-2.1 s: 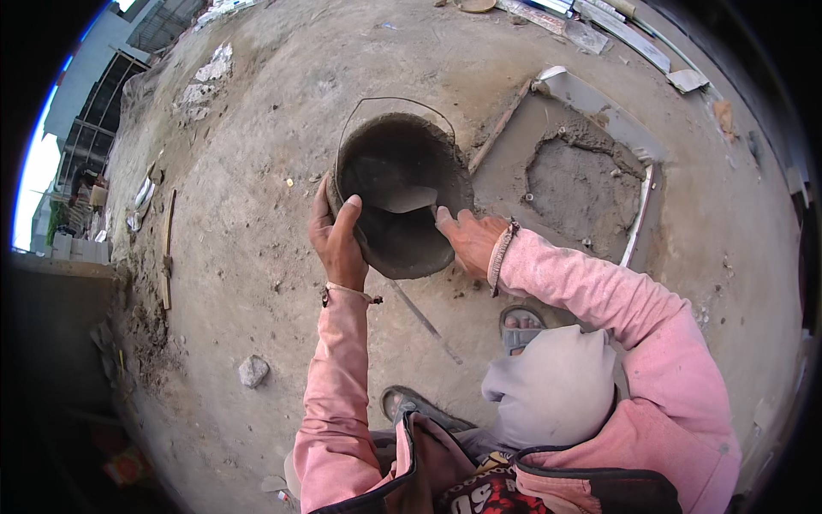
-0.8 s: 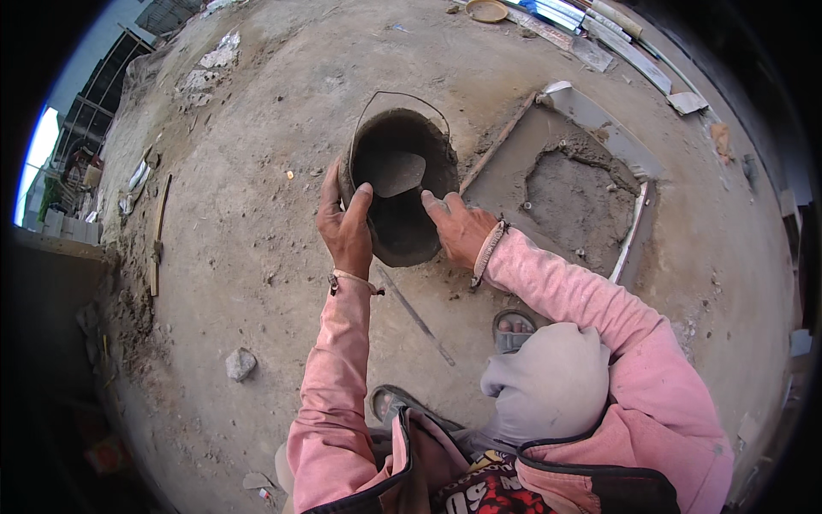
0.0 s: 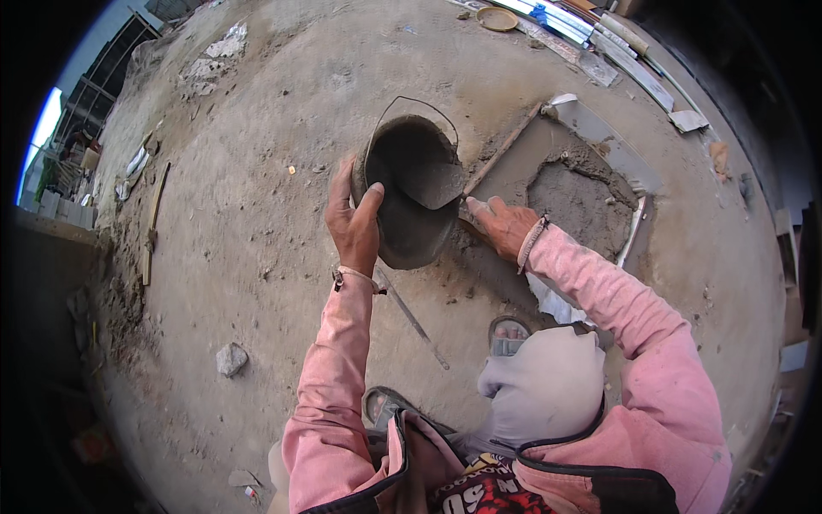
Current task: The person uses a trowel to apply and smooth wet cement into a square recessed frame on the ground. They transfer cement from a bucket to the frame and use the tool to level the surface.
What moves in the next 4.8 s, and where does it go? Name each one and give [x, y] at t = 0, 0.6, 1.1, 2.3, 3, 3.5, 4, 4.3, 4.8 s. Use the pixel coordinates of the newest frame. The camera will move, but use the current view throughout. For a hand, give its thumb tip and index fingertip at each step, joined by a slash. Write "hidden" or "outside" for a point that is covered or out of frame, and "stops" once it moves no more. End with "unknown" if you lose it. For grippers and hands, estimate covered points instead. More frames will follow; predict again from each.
steel trowel with wooden handle: [441, 188] [418, 179] [421, 224] [498, 237] [636, 205] [616, 189] [619, 192] [592, 187] [597, 179]
cement-stained bucket with wire handle: [408, 191] [404, 189] [400, 189] [405, 204] [318, 247] [311, 248] [309, 250] [314, 248] [317, 248]
left hand: [376, 188]/[360, 160] [370, 190]/[351, 163] [362, 187]/[346, 160] [351, 198]/[348, 181] [277, 257]/[286, 253] [277, 260]/[279, 262] [269, 260]/[274, 258] [274, 257]/[280, 255] [279, 257]/[285, 256]
right hand: [496, 227]/[472, 197] [456, 245]/[446, 210] [464, 275]/[446, 245] [555, 276]/[520, 264] [623, 226]/[632, 222] [614, 204]/[620, 208] [612, 198]/[608, 205] [584, 206]/[587, 207] [605, 205]/[610, 202]

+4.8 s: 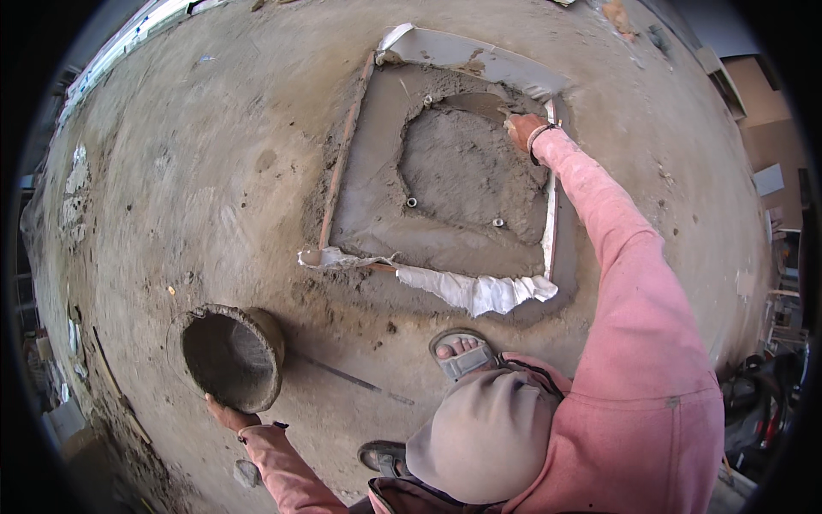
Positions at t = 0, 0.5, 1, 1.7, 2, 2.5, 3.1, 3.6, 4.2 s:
steel trowel with wooden handle: [487, 107] [481, 106] [510, 103] [532, 113] [518, 110] [556, 125] [559, 135] [554, 162] [543, 161]
right hand: [510, 135]/[516, 127] [508, 133]/[512, 126] [523, 125]/[528, 123] [544, 124]/[556, 137] [543, 126]/[551, 137] [565, 129]/[575, 139] [569, 148]/[571, 156] [568, 167]/[555, 171] [559, 166]/[547, 172]

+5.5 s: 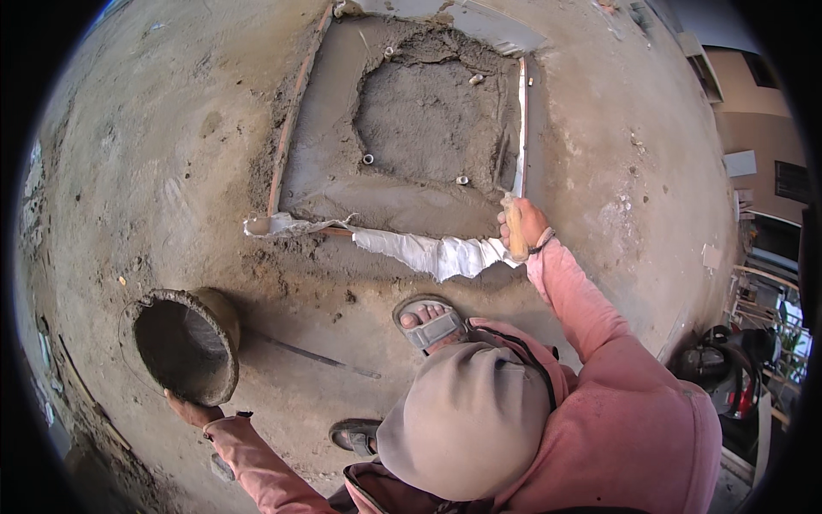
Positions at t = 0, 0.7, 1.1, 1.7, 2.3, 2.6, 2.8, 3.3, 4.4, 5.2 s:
steel trowel with wooden handle: [506, 184] [526, 229] [517, 250] [525, 169] [513, 178] [508, 185] [511, 159] [514, 152] [511, 187] [503, 188]
right hand: [517, 196]/[503, 203] [545, 242]/[540, 251] [548, 258]/[545, 266] [559, 155]/[547, 150] [536, 159]/[532, 159] [536, 161]/[526, 159] [541, 143]/[530, 137] [546, 136]/[534, 128] [546, 164]/[534, 156] [538, 167]/[525, 161]

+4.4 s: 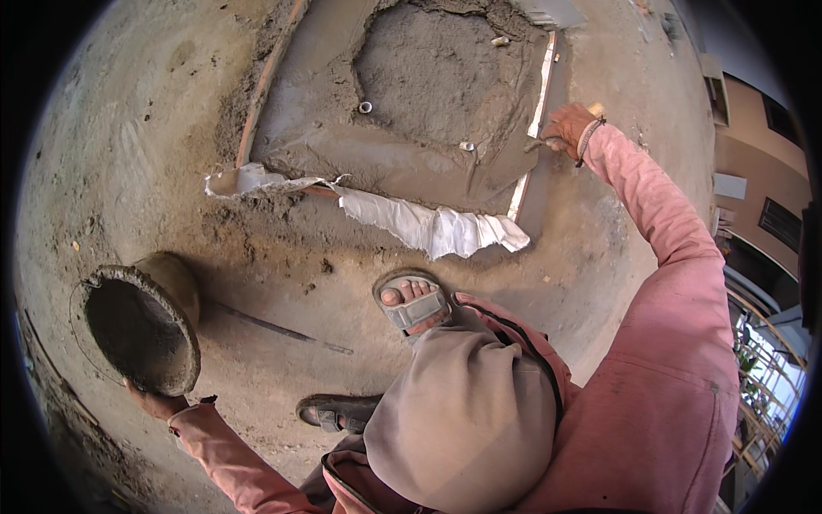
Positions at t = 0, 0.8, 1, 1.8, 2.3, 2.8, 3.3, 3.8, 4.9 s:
steel trowel with wooden handle: [515, 162] [507, 162] [472, 143] [331, 98] [431, 165] [365, 154] [538, 137] [519, 104] [533, 178]
right hand: [559, 146]/[546, 135] [550, 148]/[536, 139] [507, 120]/[495, 114] [378, 65]/[367, 60] [478, 155]/[474, 151] [416, 181]/[418, 170] [545, 174]/[543, 173] [517, 119]/[511, 123] [529, 224]/[532, 214]

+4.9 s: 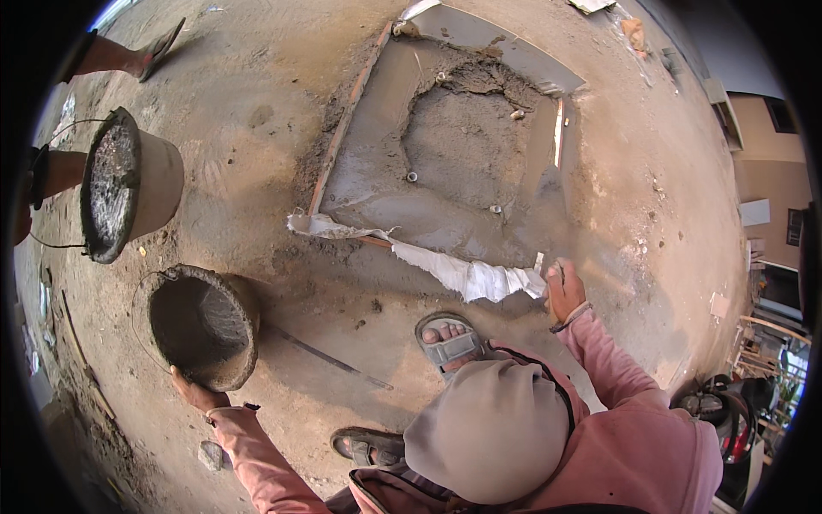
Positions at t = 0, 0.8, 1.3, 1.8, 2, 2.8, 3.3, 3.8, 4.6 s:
steel trowel with wooden handle: [552, 233] [207, 112] [208, 201] [193, 188] [185, 156] [457, 108] [178, 140] [206, 192] [363, 103]
cement-stained bucket with wire handle: [203, 328] [216, 309] [210, 315] stops
right hand: [550, 272]/[554, 265] [265, 123]/[266, 111] [214, 197]/[228, 197] [214, 196]/[226, 195] [213, 170]/[226, 170] [455, 158]/[467, 133] [242, 139]/[229, 126] [219, 195]/[229, 193] [405, 152]/[393, 124]

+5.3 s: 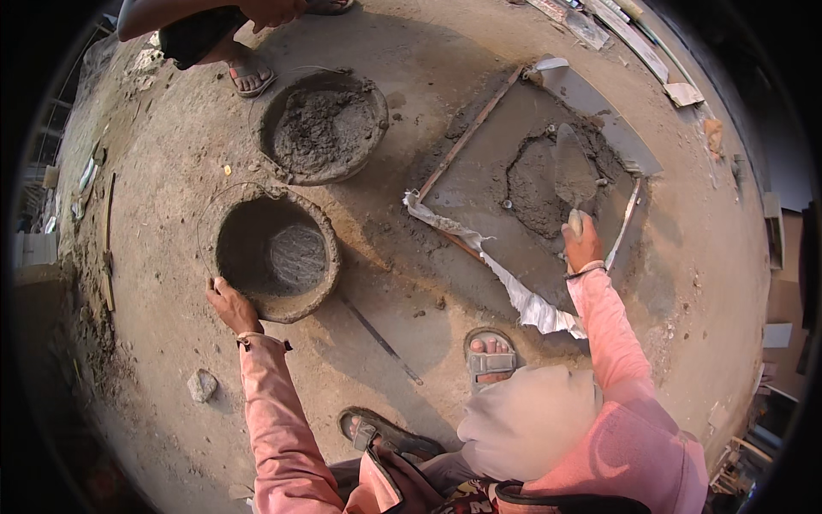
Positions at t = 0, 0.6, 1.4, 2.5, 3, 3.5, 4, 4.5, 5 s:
steel trowel with wooden handle: [575, 184] [360, 69] [362, 154] [534, 148] [506, 107] [372, 139] [405, 154] [377, 164] [498, 140]
cement-stained bucket with wire handle: [277, 256] [140, 150] stops
cement-stained bucket with wire handle: [324, 127] [331, 122] [337, 128] [333, 142] [337, 141] [342, 141] [354, 138] [348, 139] [339, 146]
left hand: [215, 278]/[209, 277] [262, 127]/[264, 139] [287, 124]/[290, 130] [266, 178]/[279, 180] [271, 176]/[280, 177] [300, 164]/[301, 165] [311, 156]/[305, 153] [298, 157]/[298, 158] [278, 185]/[288, 189]
right hand: [565, 226]/[577, 212] [407, 100]/[400, 88] [388, 169]/[391, 167] [560, 185]/[549, 175] [544, 172]/[543, 140] [423, 146]/[419, 138] [436, 170]/[428, 159] [406, 179]/[400, 177] [529, 180]/[518, 169]

